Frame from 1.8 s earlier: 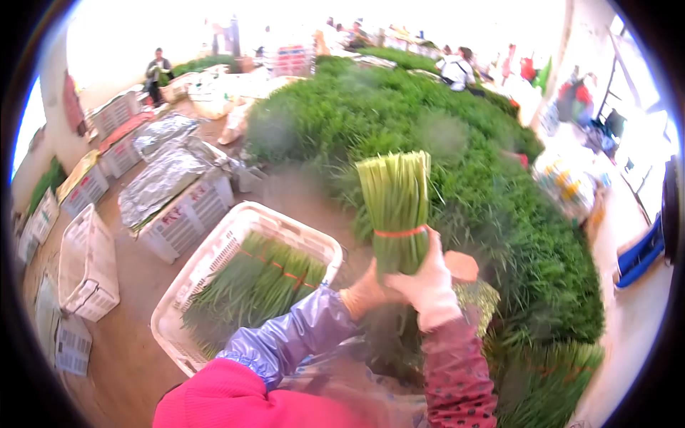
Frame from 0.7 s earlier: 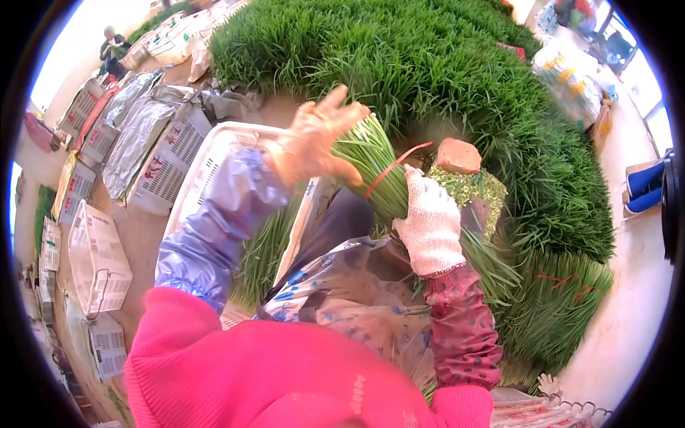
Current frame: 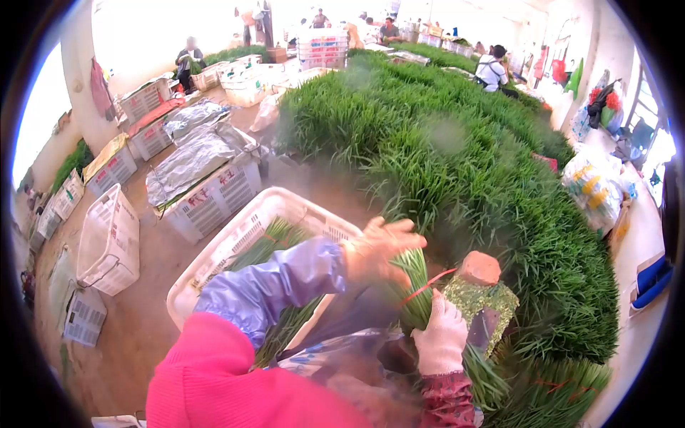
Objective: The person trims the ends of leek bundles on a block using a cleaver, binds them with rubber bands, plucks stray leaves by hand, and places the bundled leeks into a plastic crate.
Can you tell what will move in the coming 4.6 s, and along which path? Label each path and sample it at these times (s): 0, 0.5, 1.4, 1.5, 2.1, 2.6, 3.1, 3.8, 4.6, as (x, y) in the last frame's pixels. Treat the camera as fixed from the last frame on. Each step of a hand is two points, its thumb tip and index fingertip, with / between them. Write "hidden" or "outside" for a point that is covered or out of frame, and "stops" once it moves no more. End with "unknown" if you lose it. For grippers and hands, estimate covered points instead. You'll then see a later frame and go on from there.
leek bundle with red tie: (430, 316) (432, 331) (292, 283) (282, 279) (281, 329) (285, 320) (284, 315) (283, 306) (283, 306)
left hand: (403, 285)/(419, 242) (352, 201)/(354, 186) unknown
right hand: (416, 333)/(436, 292) (419, 346)/(434, 307) unknown

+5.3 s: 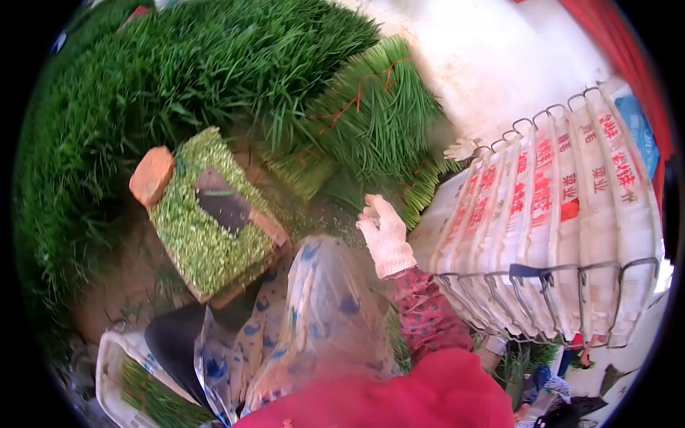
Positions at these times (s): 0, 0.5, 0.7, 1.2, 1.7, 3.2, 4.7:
leek bundle with red tie: (413, 94) (413, 94) (413, 94) (409, 85) (387, 120) (174, 286) (175, 257)
left hand: (211, 371)/(194, 374) (196, 325)/(178, 325) (188, 320)/(170, 319) (153, 334)/(136, 331) (145, 256)/(130, 241) (182, 280)/(182, 247) (209, 266)/(167, 207)
right hand: (362, 220)/(366, 197) (387, 121)/(405, 111) (399, 100)/(419, 94) (399, 98)/(418, 94) (382, 145)/(402, 137) (238, 244)/(240, 235) (253, 228)/(255, 209)

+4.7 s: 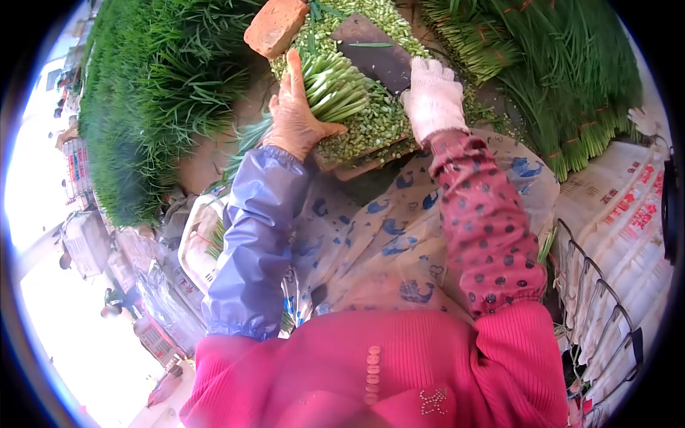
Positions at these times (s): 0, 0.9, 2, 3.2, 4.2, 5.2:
leek bundle with red tie: (291, 116) (292, 121) (287, 132) (208, 279) (235, 260) (228, 238)
cleaver with wooden handle: (377, 56) (373, 37) (374, 48) hidden (382, 74) (382, 74)
left hand: (340, 130)/(285, 53) (355, 116)/(324, 62) (365, 78)/(362, 69) (222, 320)/(180, 310) (198, 211)/(200, 179) (191, 239)/(146, 203)
right hand: (412, 94)/(420, 69) (402, 90)/(413, 84) (392, 92)/(392, 84) (221, 156)/(190, 167) (245, 272)/(232, 249) (273, 247)/(263, 237)

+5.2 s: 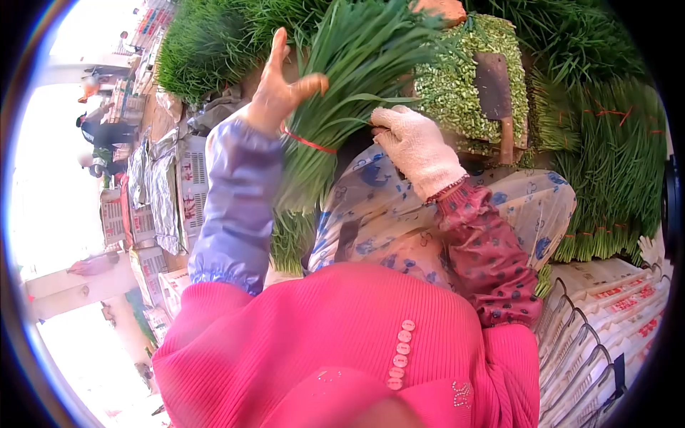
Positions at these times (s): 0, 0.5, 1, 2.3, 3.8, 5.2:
leek bundle with red tie: (334, 107) (322, 107) (322, 112) (343, 103) (365, 90) (350, 105)
left hand: (319, 75)/(278, 35) (330, 178)/(275, 114) (331, 193)/(281, 119) (320, 181)/(286, 136) (356, 77)/(356, 69) (320, 84)/(333, 63)
right hand: (380, 133)/(377, 120) (362, 120)/(355, 123) (352, 89)/(350, 82) (327, 218)/(327, 210) (362, 144)/(357, 106) (386, 117)/(371, 89)

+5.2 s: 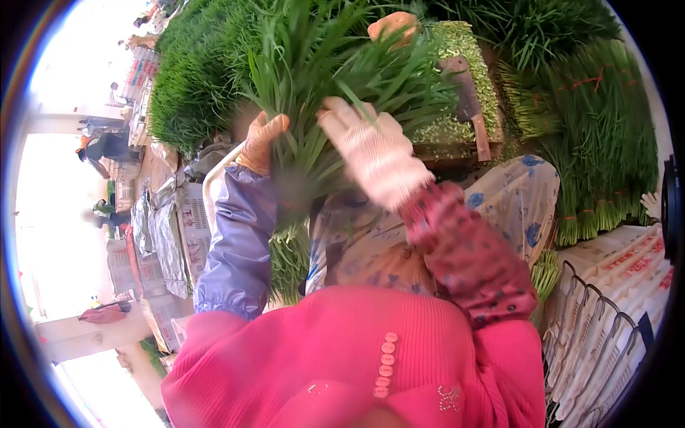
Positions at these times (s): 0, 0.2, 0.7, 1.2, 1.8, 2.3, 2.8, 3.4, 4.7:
leek bundle with red tie: (316, 134) (311, 143) (363, 188) (384, 186) (357, 170) (352, 176) (348, 182) (349, 166) (340, 171)
left hand: (285, 120)/(297, 99) (284, 116)/(288, 105) (336, 253)/(372, 189) (375, 160)/(363, 114) (332, 128)/(333, 119) (340, 128)/(339, 115) (346, 127)/(333, 112) (325, 133)/(329, 120) (314, 138)/(311, 119)
right hand: (349, 139)/(330, 116) (370, 159)/(354, 136) (387, 187)/(377, 153) (484, 135)/(500, 111) (398, 233)/(393, 197) (372, 197)/(376, 182) (335, 203)/(346, 199) (315, 273)/(313, 270) (368, 161)/(369, 142)

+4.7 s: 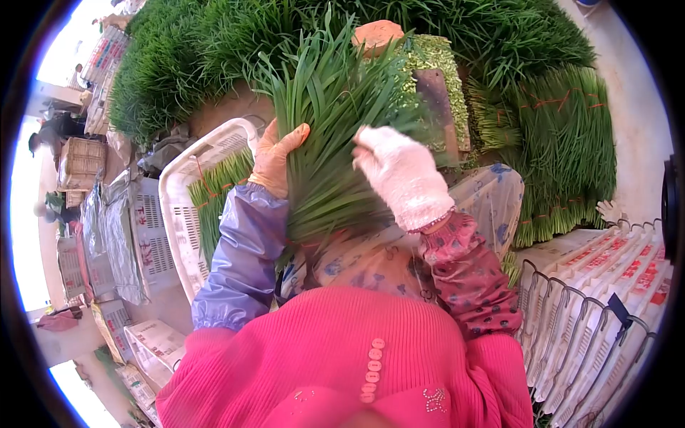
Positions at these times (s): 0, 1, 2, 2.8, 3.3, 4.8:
leek bundle with red tie: (326, 166) (339, 174) (348, 177) (332, 174) (330, 173) (243, 81)
left hand: (304, 130)/(300, 110) (321, 142)/(318, 116) (353, 150)/(339, 118) (307, 125)/(304, 106) (300, 123)/(300, 104) (176, 84)/(206, 57)
right hand: (361, 157)/(362, 138) (387, 94)/(388, 88) (420, 84)/(419, 84) (354, 209)/(336, 168) (351, 207)/(348, 160) (405, 188)/(405, 164)

